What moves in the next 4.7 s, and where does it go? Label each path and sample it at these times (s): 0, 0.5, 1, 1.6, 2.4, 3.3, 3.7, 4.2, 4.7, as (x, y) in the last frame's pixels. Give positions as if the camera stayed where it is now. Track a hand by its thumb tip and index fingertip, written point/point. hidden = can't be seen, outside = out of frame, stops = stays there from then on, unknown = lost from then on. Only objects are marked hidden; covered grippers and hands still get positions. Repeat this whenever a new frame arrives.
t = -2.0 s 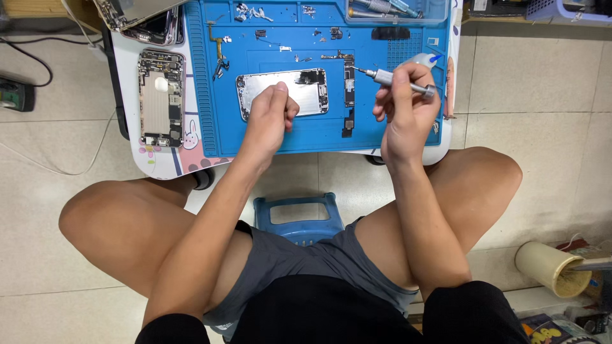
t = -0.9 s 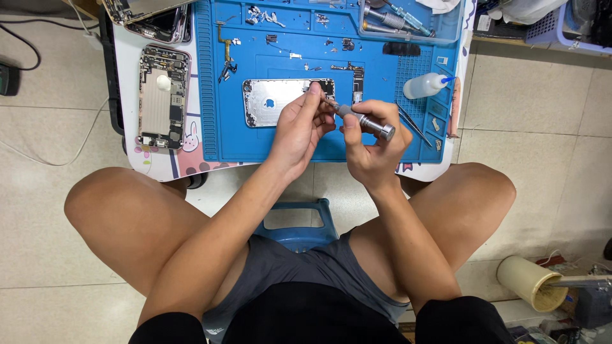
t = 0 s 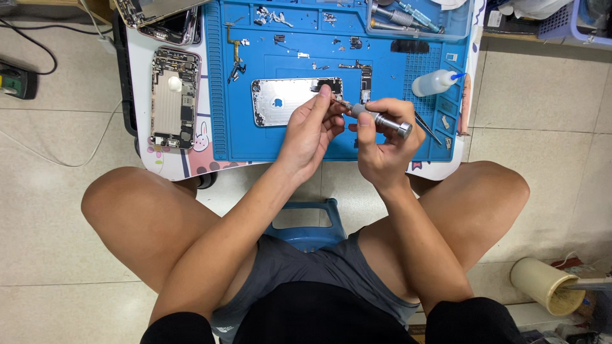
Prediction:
thick silver screwdriver with gray grip: (376, 117) (371, 119) (374, 118) (380, 112) (559, 70) (411, 16) (411, 16) (411, 16) hidden
curved metal tweezers: (427, 127) (427, 127) (427, 127) (427, 127) (427, 127) (427, 127) (427, 127) (424, 123) (451, 124)
left hand: (324, 90)/(339, 101) (324, 89)/(338, 101) (325, 89)/(339, 100) (314, 88)/(337, 90) (332, 117)/(337, 135) (348, 115)/(347, 119) (352, 96)/(353, 92) (330, 111)/(337, 105) (328, 126)/(334, 120)
right hand: (365, 113)/(370, 107) (363, 113)/(369, 109) (366, 111)/(370, 107) (368, 102)/(371, 99) (549, 63)/(549, 59) (428, 0)/outside (529, 26)/(526, 24) (429, 132)/(435, 128) (452, 126)/(454, 122)

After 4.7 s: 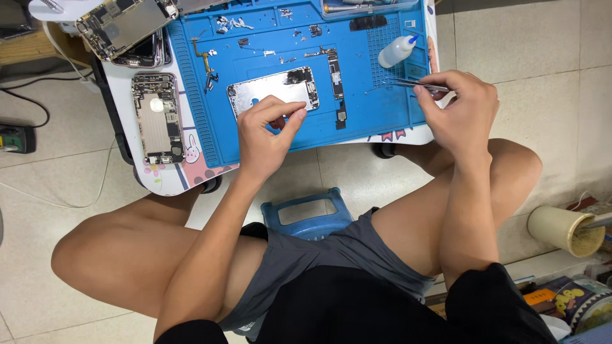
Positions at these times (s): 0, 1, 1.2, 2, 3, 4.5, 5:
curved metal tweezers: (419, 84) (364, 127) (364, 130) (356, 132) (352, 128) (356, 120) (363, 107)
left hand: (301, 110)/(306, 103) (316, 120)/(320, 112) (314, 118)/(317, 112) (314, 117)/(318, 113) (311, 117)/(318, 111) (310, 115)/(317, 110) (299, 121)/(284, 73)
right hand: (420, 86)/(421, 81) (343, 124)/(343, 120) (345, 125)/(342, 125) (340, 128)/(334, 128) (336, 123)/(331, 124) (340, 116)/(340, 115) (351, 104)/(350, 99)

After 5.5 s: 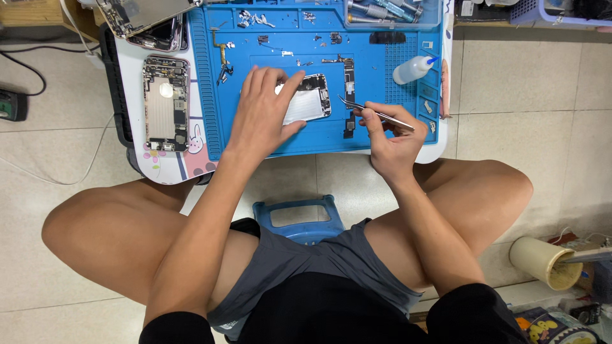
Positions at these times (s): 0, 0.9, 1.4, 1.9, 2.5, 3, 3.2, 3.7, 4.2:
silver phone back housing: (287, 102) (274, 135) stops
curved metal tweezers: (377, 114) (328, 125) (316, 115) (310, 113) stops
left hand: (298, 125)/(301, 76) (297, 129)/(270, 102) (303, 131)/(269, 103) (298, 127)/(271, 97) (298, 126)/(270, 96) (299, 126)/(270, 96) (299, 127)/(271, 95) (299, 125)/(277, 97) (300, 126)/(280, 95)
right hand: (363, 107)/(365, 101) (317, 118)/(316, 115) (303, 108)/(303, 105) stops

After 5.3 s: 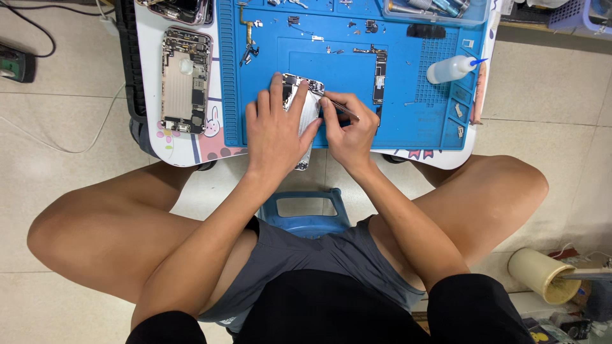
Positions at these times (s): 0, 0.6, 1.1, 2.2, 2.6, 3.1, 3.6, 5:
silver phone back housing: (296, 121) (297, 123) (295, 123) (293, 122) (295, 115) (296, 113) (303, 105) (295, 105)
curved metal tweezers: (337, 106) (335, 105) (336, 106) (451, 112) (433, 113) (424, 114) stops
left hand: (321, 119)/(304, 85) (319, 120)/(302, 84) (322, 119)/(304, 86) (316, 125)/(304, 88) (314, 126)/(313, 88) (312, 127)/(310, 89) (322, 124)/(325, 86) (314, 119)/(317, 89)
right hand: (326, 99)/(325, 95) (326, 99)/(324, 95) (327, 98)/(324, 94) (440, 95)/(433, 85) (436, 117)/(428, 100) (432, 108)/(436, 100) outside (362, 79)/(370, 73)

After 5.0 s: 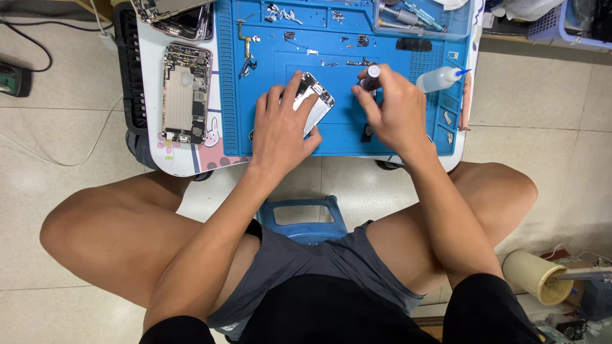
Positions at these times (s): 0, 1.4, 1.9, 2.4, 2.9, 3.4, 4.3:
dark screwdriver with silver cap: (369, 80) (335, 78) (335, 80) (329, 80) (333, 82) hidden hidden
right hand: (356, 87)/(363, 81) (332, 83)/(348, 66) (330, 85)/(346, 69) (340, 76)/(340, 65) (329, 65)/(328, 73) (313, 71)/(320, 66) (319, 67)/(323, 55)

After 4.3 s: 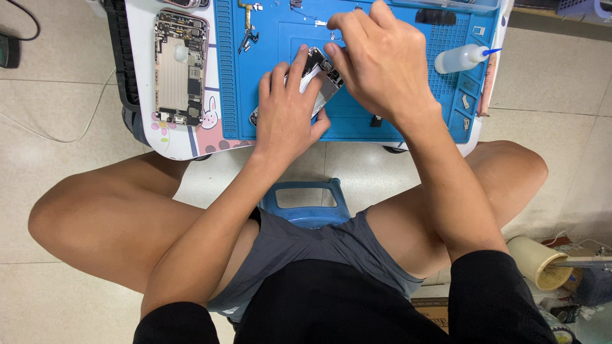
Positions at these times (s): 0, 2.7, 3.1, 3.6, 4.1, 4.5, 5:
left hand: (319, 112)/(319, 78) (323, 108)/(313, 62) (322, 108)/(312, 59) (321, 108)/(311, 63) (324, 105)/(307, 59) (314, 103)/(306, 60) (328, 112)/(306, 63)

